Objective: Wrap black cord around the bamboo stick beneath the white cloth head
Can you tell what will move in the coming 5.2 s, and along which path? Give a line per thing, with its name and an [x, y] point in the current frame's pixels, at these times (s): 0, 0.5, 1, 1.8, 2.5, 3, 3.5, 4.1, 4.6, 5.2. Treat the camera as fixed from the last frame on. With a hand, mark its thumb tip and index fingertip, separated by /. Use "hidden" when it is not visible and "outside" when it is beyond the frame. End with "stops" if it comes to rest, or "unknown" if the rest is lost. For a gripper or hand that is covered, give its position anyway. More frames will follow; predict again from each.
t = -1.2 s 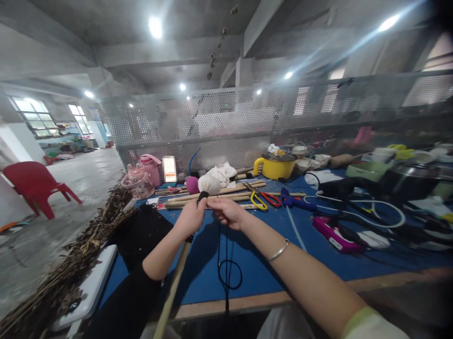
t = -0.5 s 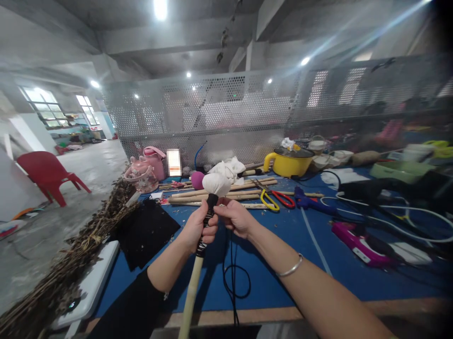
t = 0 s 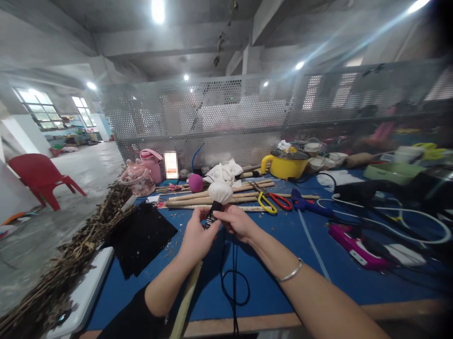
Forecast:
bamboo stick with white cloth head: [197, 266] [195, 263] [197, 256] [201, 262] stops
black cord: [234, 272] [235, 269] [234, 269] [237, 268] [236, 266] [237, 266] [236, 266] [236, 262] stops
left hand: [219, 218]/[210, 211] [216, 215]/[208, 211] [215, 214]/[214, 218] [215, 215]/[208, 212] [206, 208]/[212, 215] [217, 216]/[209, 213] [214, 214]/[214, 215] [217, 217]/[212, 212] [214, 213]/[207, 210] [214, 213]/[205, 211]

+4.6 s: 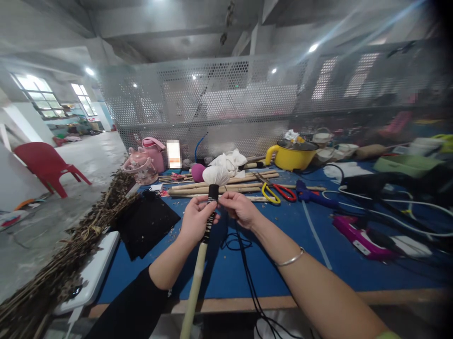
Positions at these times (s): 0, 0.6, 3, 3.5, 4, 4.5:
bamboo stick with white cloth head: [202, 248] [201, 249] [185, 243] [186, 236] [187, 236] [183, 241]
black cord: [242, 246] [241, 247] [259, 283] [259, 269] [255, 264] [272, 267]
left hand: [218, 201]/[210, 198] [217, 201]/[208, 200] [190, 188]/[192, 194] [190, 187]/[192, 193] [191, 188]/[194, 194] [194, 189]/[196, 196]
right hand: [218, 198]/[222, 204] [219, 201]/[220, 201] outside [220, 182]/[224, 182] [213, 158]/[212, 166] [236, 197]/[228, 178]

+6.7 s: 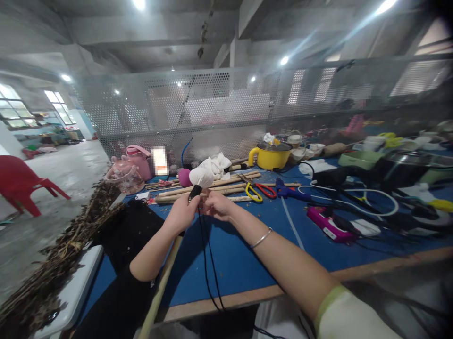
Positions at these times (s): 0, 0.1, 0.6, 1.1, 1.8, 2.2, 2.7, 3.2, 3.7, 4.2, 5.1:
bamboo stick with white cloth head: [177, 243] [176, 245] [181, 243] [184, 244] [190, 246] [188, 251] [189, 248] [186, 247] [186, 249] [184, 259] [185, 248]
black cord: [207, 256] [208, 256] [213, 252] [215, 253] [217, 258] [216, 258] [214, 258] [215, 258] [215, 259] [218, 261] [224, 257]
left hand: [200, 197]/[200, 203] [200, 199]/[200, 204] [201, 200]/[200, 208] [190, 192]/[199, 205] [198, 204]/[204, 205] [199, 205]/[203, 204] [198, 205]/[201, 205] [195, 201]/[199, 206] [198, 201]/[198, 220] [205, 210]/[201, 207] [203, 202]/[204, 206]
right hand: [206, 210]/[196, 197] [206, 212]/[197, 198] [199, 209]/[202, 207] [198, 200]/[202, 206] [200, 203]/[201, 208] [198, 206]/[199, 209] [202, 202]/[199, 206] [200, 202]/[203, 208] [201, 205]/[197, 201] [199, 203]/[202, 205] [204, 200]/[206, 202]

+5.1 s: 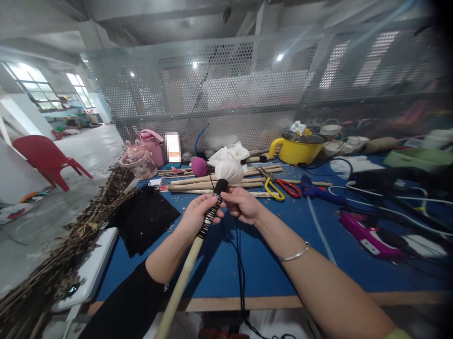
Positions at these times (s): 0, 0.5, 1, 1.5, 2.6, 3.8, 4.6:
black cord: [240, 259] [243, 250] [244, 247] [244, 252] [248, 255] [246, 248] [246, 249]
left hand: [220, 197]/[219, 200] [215, 193]/[213, 197] [210, 193]/[211, 198] [211, 194]/[228, 207] [220, 198]/[213, 196] [219, 198]/[212, 196] [209, 196]/[218, 198]

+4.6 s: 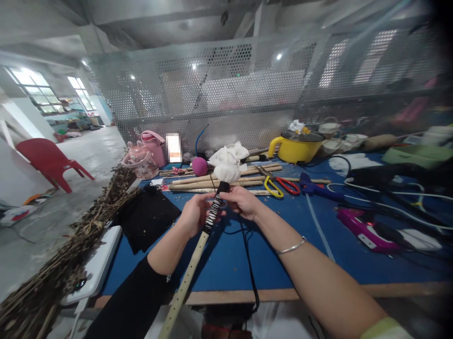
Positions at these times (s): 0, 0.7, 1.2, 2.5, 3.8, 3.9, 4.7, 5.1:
left hand: [209, 193]/[218, 196] [215, 194]/[212, 194] [217, 194]/[213, 194] [216, 194]/[214, 194] [215, 194]/[214, 196] [214, 193]/[218, 199] [218, 201]/[211, 195] [218, 199]/[210, 195]

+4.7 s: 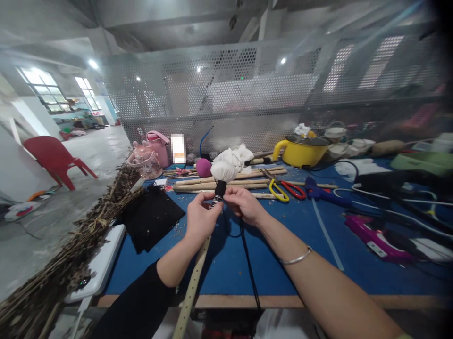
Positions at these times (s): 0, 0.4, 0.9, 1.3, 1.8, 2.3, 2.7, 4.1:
bamboo stick with white cloth head: [205, 247] [205, 245] [204, 252] [202, 240] [206, 242] [211, 246] [209, 242] [195, 237]
black cord: [246, 249] [245, 248] [246, 250] [249, 247] [250, 249] [251, 254] [255, 251] [262, 292]
left hand: [223, 203]/[216, 197] [223, 201]/[215, 196] [228, 206]/[219, 199] [224, 197]/[216, 194] [223, 195]/[221, 196] [227, 200]/[219, 198] [224, 197]/[221, 199] [196, 184]/[199, 191]
right hand: [222, 195]/[228, 196] [221, 194]/[227, 196] [218, 198]/[223, 202] [225, 194]/[232, 199] [225, 192]/[232, 195] [221, 194]/[225, 199] [227, 194]/[231, 200] [302, 335]/outside

